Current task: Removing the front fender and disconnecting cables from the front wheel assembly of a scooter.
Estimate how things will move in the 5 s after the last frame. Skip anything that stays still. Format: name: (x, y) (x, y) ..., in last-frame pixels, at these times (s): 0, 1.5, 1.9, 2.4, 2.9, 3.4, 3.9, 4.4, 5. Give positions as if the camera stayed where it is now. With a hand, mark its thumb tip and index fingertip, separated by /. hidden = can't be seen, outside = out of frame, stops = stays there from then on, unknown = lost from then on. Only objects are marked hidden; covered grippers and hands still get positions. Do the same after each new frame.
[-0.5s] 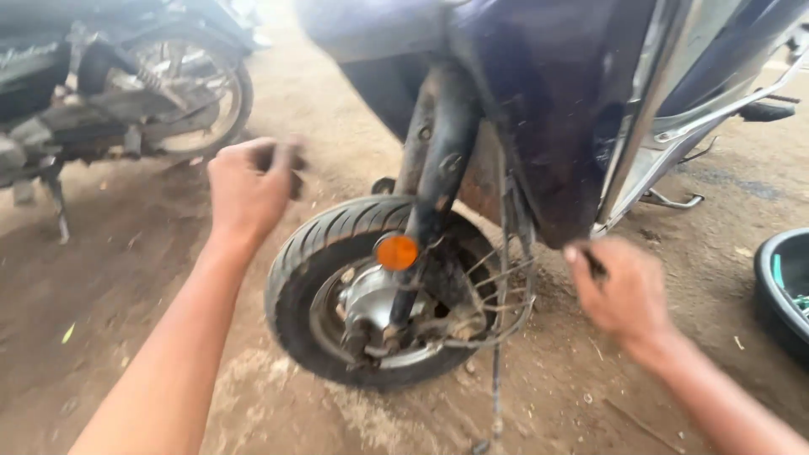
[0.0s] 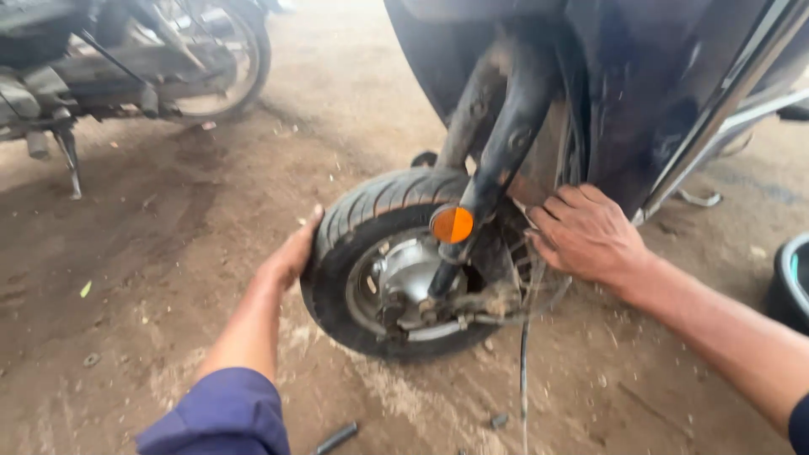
scooter front wheel with black tire: (407, 265) (394, 262) (401, 255) stops
left hand: (316, 209)/(329, 227) (382, 273)/(363, 193) (382, 261)/(361, 187) (380, 251)/(364, 178) stops
right hand: (531, 233)/(540, 209) (547, 114)/(557, 131) (526, 69)/(551, 87) (541, 64)/(565, 79) (558, 69)/(562, 85) (562, 75)/(561, 87) (556, 83)/(554, 93) (559, 87)/(556, 97) (559, 88)/(548, 102)

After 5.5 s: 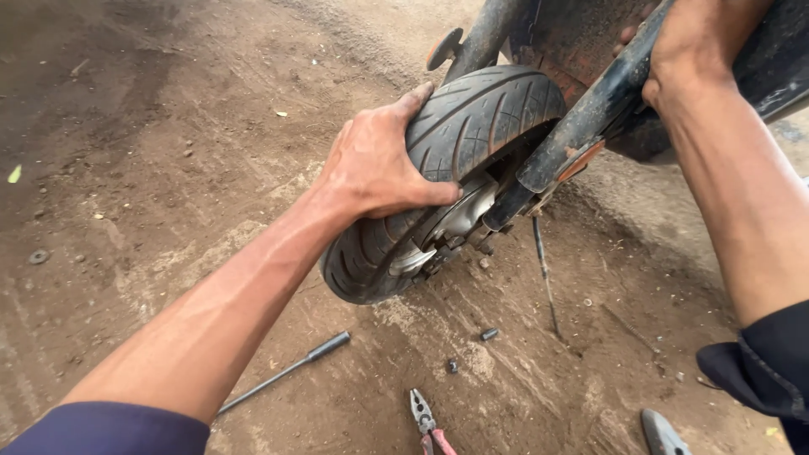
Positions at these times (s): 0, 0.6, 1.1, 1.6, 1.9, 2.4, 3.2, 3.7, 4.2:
left hand: (447, 190)/(419, 80) (448, 189)/(419, 81) (448, 189)/(418, 82) (446, 188)/(414, 80) (443, 188)/(413, 81) (443, 182)/(415, 78) (471, 185)/(440, 79) (481, 185)/(421, 84) (261, 83)/(272, 103)
right hand: outside outside outside/(676, 0) outside outside outside outside outside outside

